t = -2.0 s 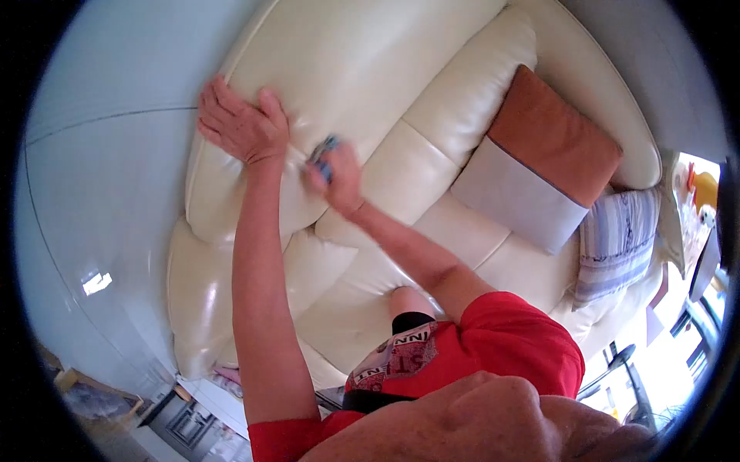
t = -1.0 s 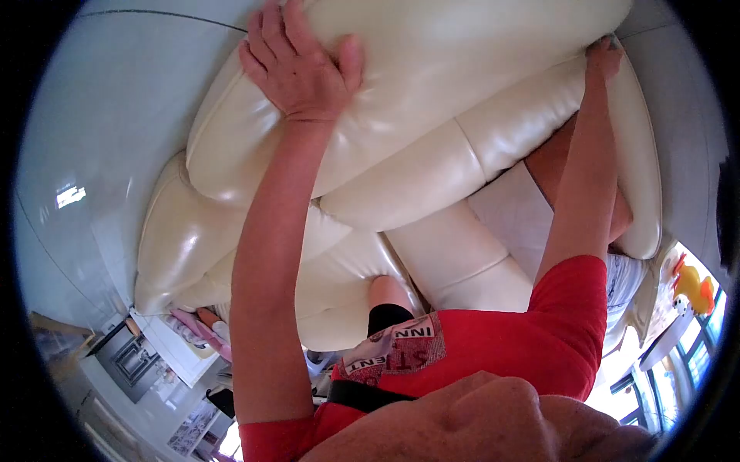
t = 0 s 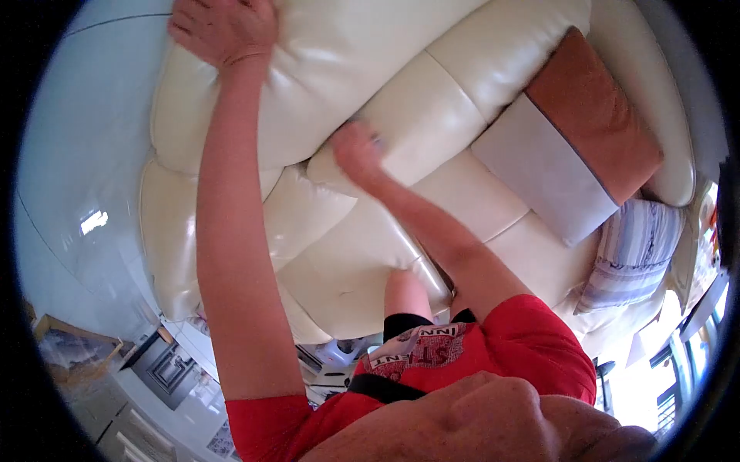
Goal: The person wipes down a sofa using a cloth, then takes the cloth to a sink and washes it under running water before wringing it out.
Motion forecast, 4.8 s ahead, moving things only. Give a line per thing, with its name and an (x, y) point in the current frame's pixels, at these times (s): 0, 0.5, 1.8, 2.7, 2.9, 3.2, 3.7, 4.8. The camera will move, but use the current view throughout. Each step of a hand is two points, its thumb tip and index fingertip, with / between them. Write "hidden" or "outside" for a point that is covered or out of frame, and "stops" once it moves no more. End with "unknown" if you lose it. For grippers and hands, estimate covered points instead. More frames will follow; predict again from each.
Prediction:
blue and grey striped cloth: (370, 135) (357, 140) (479, 298) (360, 433) (358, 430) (353, 430) (343, 434) outside
left hand: outside (321, 118)/(250, 109) (420, 355)/(408, 346) (344, 434)/(347, 422) (336, 428)/(344, 419) (333, 429)/(335, 424) (336, 437)/(329, 433) outside
right hand: (344, 146)/(347, 138) (332, 167)/(326, 158) (474, 311)/(476, 308) (356, 438)/(346, 435) (348, 437)/(349, 428) (336, 441)/(334, 431) (338, 424)/(344, 417) outside

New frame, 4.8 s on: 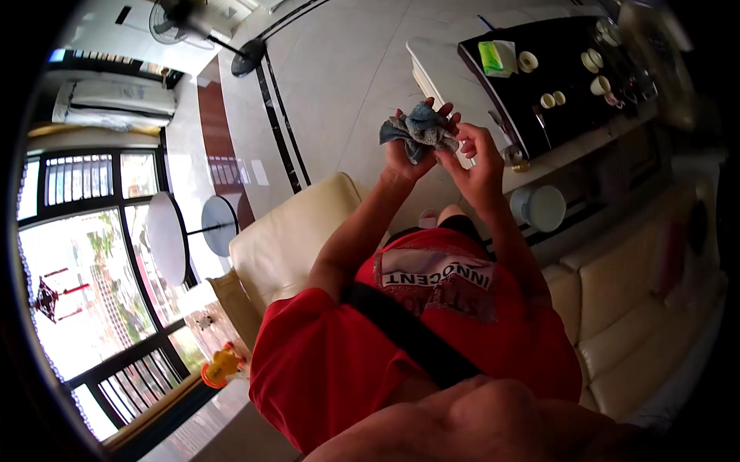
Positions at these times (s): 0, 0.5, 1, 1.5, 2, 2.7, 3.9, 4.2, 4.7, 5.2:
blue and grey striped cloth: (420, 131) (369, 85) (286, 57) outside outside outside hidden hidden hidden hidden
left hand: (397, 109)/(433, 98) (341, 87)/(366, 68) (272, 64)/(286, 49) outside outside outside unknown
right hand: (445, 148)/(459, 128) (385, 51)/(384, 61) (291, 28)/(296, 32) outside outside outside unknown

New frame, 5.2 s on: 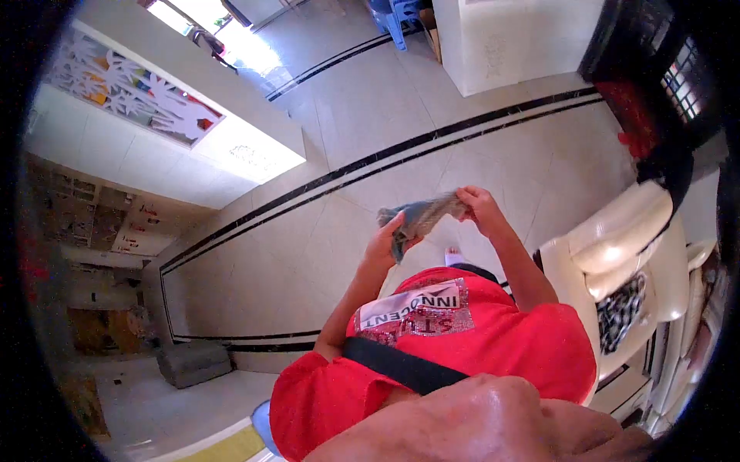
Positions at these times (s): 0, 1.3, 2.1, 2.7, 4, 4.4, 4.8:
blue and grey striped cloth: (420, 217) (285, 43) (245, 17) (240, 17) outside outside outside
left hand: (401, 214)/(414, 210) (279, 42)/(282, 46) (237, 17)/(240, 19) (234, 15)/(244, 12) outside outside outside
right hand: (459, 190)/(453, 197) (287, 35)/(292, 39) (257, 11)/(258, 14) (249, 16)/(244, 10) outside outside outside

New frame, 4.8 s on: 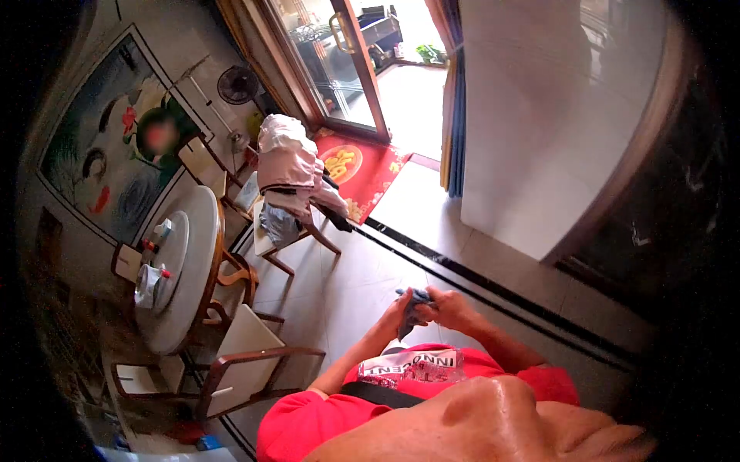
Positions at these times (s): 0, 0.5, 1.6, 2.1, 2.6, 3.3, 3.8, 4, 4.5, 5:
blue and grey striped cloth: (413, 310) (367, 190) (384, 77) (406, 48) (406, 33) (407, 22) (401, 17) (393, 17) (385, 13) (379, 11)
left hand: (410, 290)/(426, 300) (373, 183)/(378, 186) (386, 74)/(389, 77) (404, 45)/(408, 49) (400, 31)/(405, 33) (402, 20)/(405, 22) (394, 15)/(396, 16) (388, 16)/(389, 16) (381, 12)/(382, 14) (376, 15)/(376, 15)
right hand: (420, 307)/(429, 298) (373, 190)/(379, 187) (385, 75)/(389, 77) (409, 46)/(410, 49) (415, 31)/(415, 32) (417, 20)/(416, 22) (408, 15)/(408, 17) (402, 17)/(402, 18) (393, 11)/(392, 12) (381, 6)/(380, 7)

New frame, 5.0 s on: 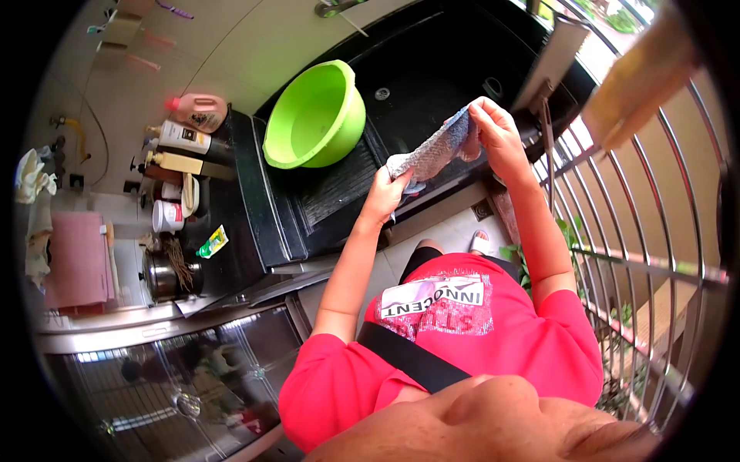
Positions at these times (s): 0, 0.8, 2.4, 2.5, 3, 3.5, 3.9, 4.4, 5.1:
blue and grey striped cloth: (438, 149) (384, 85) (404, 83) (412, 76) (386, 77) (375, 82) (371, 98) (367, 51) (418, 33)
left hand: (414, 171)/(416, 162) (337, 90)/(346, 87) (342, 83)/(372, 71) (339, 83)/(369, 73) (351, 72)/(371, 67) (335, 68)/(357, 67) (341, 83)/(346, 85) (364, 36)/(367, 42) (393, 7)/(410, 8)
right hand: (474, 107)/(467, 116) (410, 51)/(409, 57) (423, 52)/(420, 53) (432, 45)/(428, 45) (402, 119)/(392, 106) (426, 83)/(424, 85) (393, 87)/(386, 90) (423, 22)/(422, 23) (433, 22)/(424, 38)

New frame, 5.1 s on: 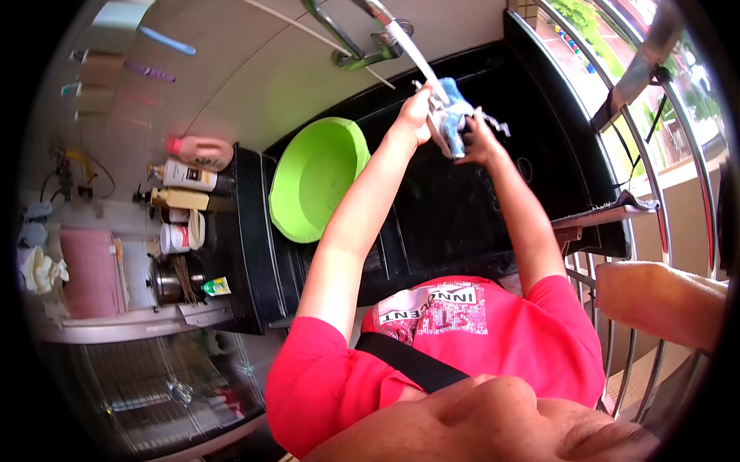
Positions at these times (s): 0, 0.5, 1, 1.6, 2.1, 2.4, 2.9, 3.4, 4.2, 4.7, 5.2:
blue and grey striped cloth: (451, 117) (434, 175) (446, 177) (443, 139) (465, 141) (462, 157) (456, 167) (454, 147) (456, 168) (469, 160) (466, 145)
left hand: (425, 83)/(447, 87) (435, 147)/(450, 157) (440, 152)/(447, 163) (414, 110)/(434, 122) (443, 125)/(468, 133) (449, 135)/(459, 153) (430, 148)/(443, 164) (438, 127)/(458, 134) (454, 149)/(461, 161) (455, 135)/(470, 149) (441, 116)/(452, 133)
right hand: (472, 102)/(457, 115) (408, 170)/(418, 173) (457, 151)/(459, 161) (476, 117)/(469, 119) (438, 138)/(447, 141) (434, 164)/(440, 160) (471, 128)/(469, 130) (480, 151)/(476, 128) (451, 140)/(453, 153) (493, 137)/(489, 149) (487, 139)/(487, 135)

